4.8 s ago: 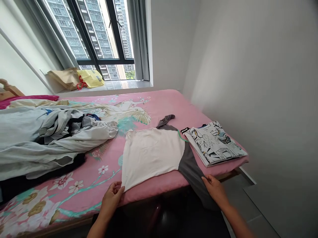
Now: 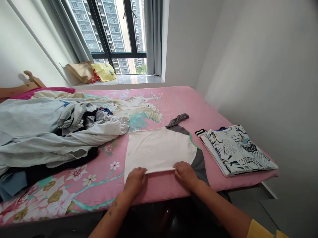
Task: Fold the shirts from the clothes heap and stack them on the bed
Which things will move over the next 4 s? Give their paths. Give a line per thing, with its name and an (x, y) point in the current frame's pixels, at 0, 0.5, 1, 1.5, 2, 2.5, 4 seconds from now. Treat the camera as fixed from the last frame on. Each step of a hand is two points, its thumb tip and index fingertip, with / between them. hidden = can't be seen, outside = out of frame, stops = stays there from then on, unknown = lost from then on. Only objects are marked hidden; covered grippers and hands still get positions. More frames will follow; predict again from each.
white shirt with gray sleeves: (160, 151) (162, 156) (161, 158) stops
left hand: (142, 177)/(147, 174) (124, 188)/(131, 185) (123, 197)/(124, 201) (144, 183)/(143, 166) (135, 149)/(130, 142) (141, 136)/(139, 131) (150, 138)/(146, 131)
right hand: (177, 172)/(174, 170) (190, 177)/(182, 176) (189, 181)/(187, 182) (183, 167)/(183, 155) (181, 142)/(183, 135) (166, 134)/(164, 129) (161, 137)/(158, 132)

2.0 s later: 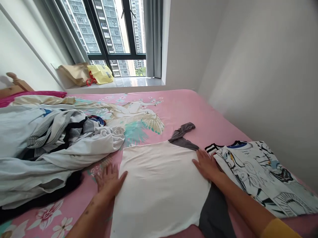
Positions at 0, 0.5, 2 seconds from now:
left hand: (130, 173)/(125, 163) (139, 154)/(137, 146) (149, 156)/(146, 146)
right hand: (189, 162)/(190, 153) (169, 151)/(167, 144) (164, 156)/(160, 148)

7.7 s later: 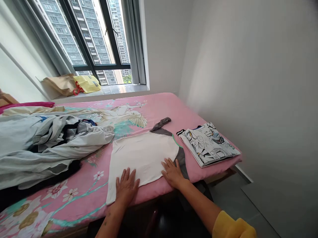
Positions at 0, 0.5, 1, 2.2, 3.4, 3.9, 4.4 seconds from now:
white shirt with gray sleeves: (145, 157) (145, 157) (146, 158) (145, 162) (146, 165) (149, 168) (146, 170)
left hand: (136, 179)/(135, 169) (125, 196)/(124, 184) (147, 207)/(148, 203) (184, 216)/(185, 217) outside outside outside
right hand: (162, 171)/(161, 161) (202, 203)/(197, 188) (201, 215)/(204, 232) (207, 218)/(196, 216) outside outside outside

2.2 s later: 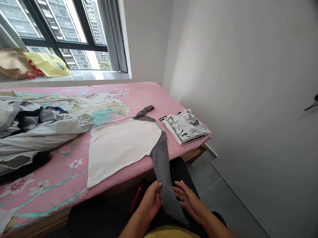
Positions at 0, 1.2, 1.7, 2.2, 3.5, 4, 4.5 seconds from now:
white shirt with gray sleeves: (127, 145) (128, 145) (130, 146) (128, 147) (128, 146) (127, 141) (124, 138)
left hand: (164, 183)/(164, 184) (180, 205)/(185, 204) (193, 227)/(200, 219) (190, 233)/outside (85, 183)/(88, 177) (92, 151)/(91, 156) unknown
right hand: (182, 181)/(174, 183) (192, 214)/(186, 208) (200, 206)/(194, 191) outside/(183, 219) unknown

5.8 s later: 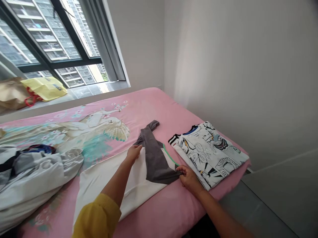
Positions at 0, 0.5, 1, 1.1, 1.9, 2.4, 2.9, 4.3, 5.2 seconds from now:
white shirt with gray sleeves: (133, 176) (133, 176) (133, 176) (133, 176) (130, 177) (125, 183) (125, 183) (125, 183) (130, 178)
left hand: (143, 146)/(142, 149) (137, 136)/(138, 139) (142, 134)/(145, 135) (140, 136)/(143, 137) (110, 215)/(113, 202) (99, 236)/(111, 221) (105, 237)/(103, 218) (148, 189)/(151, 178) (139, 138)/(138, 136)
right hand: (181, 177)/(176, 171) (181, 175)/(177, 167) (180, 174)/(177, 168) (181, 174)/(177, 167) (179, 172)/(178, 170) (155, 199)/(152, 195) (166, 200)/(163, 184) (162, 195)/(155, 187) (155, 193)/(148, 190)

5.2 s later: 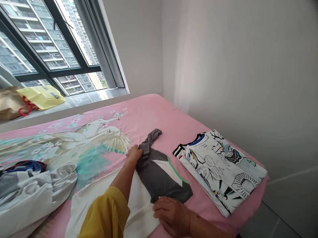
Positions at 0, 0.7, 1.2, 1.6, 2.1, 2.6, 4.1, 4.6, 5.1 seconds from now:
white shirt with gray sleeves: (132, 197) outside (127, 213) (130, 208) (127, 215) (127, 215) (122, 225) stops
left hand: (141, 149)/(139, 147) (149, 196)/(149, 188) outside outside outside outside outside/(130, 227) outside/(103, 229) outside/(111, 229)
right hand: (164, 222)/(155, 218) (162, 227)/(154, 224) outside/(152, 224) outside/(156, 221) outside/(154, 216) outside/(162, 214) (149, 225)/(144, 206) (145, 218)/(145, 193) (184, 193)/(178, 182)

